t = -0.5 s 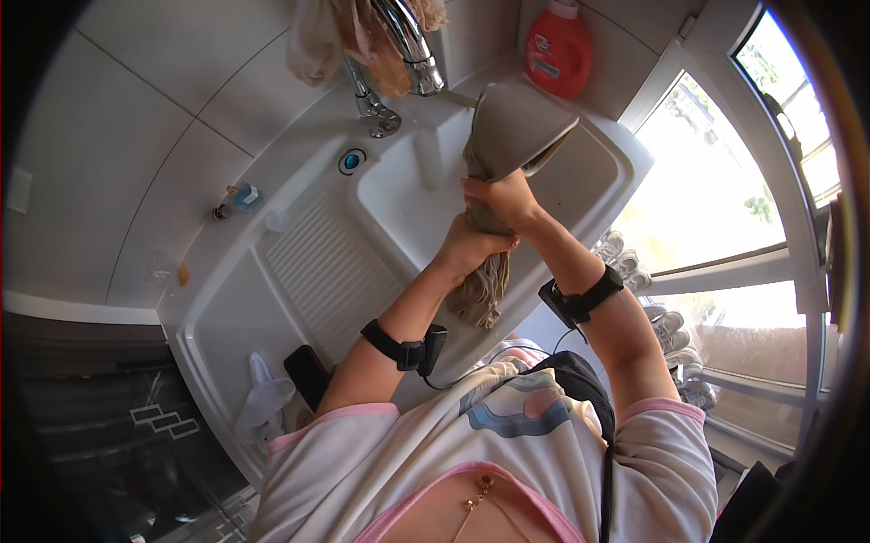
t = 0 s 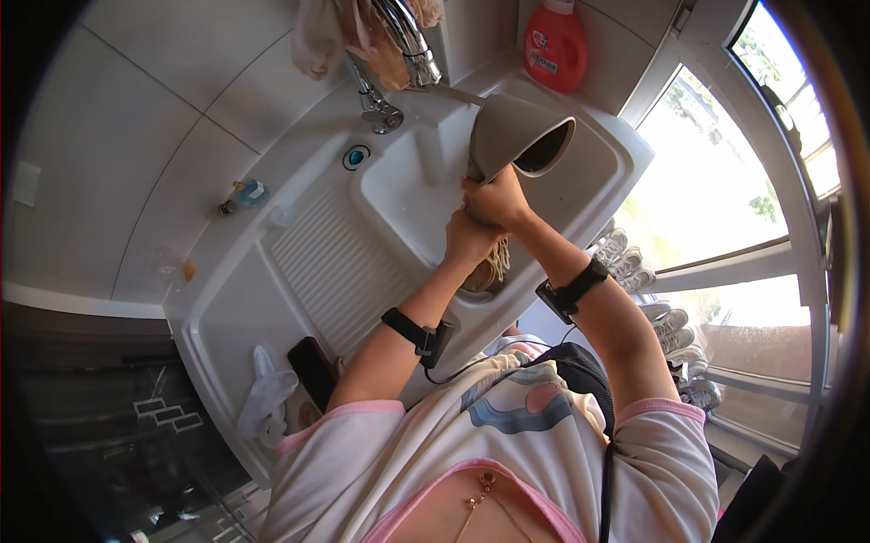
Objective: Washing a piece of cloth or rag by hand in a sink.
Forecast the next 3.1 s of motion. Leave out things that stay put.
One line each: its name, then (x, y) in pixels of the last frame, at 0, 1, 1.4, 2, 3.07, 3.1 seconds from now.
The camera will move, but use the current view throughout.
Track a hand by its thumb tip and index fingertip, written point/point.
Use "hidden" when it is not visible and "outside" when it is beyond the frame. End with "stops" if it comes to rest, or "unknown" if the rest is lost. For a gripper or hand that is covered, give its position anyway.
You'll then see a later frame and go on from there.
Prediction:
wet gray-beige cloth garment: (500, 174) (494, 204) (497, 177) (497, 180) (505, 191) (503, 191)
left hand: (508, 219)/(488, 207) (503, 176)/(501, 162) (425, 157)/(475, 160) (489, 228)/(512, 210) (515, 194)/(529, 202) (511, 201)/(526, 208)
right hand: (463, 177)/(474, 161) (471, 244)/(463, 220) (498, 169)/(480, 156) (476, 164)/(475, 161) (526, 153)/(468, 167) (525, 153)/(468, 163)

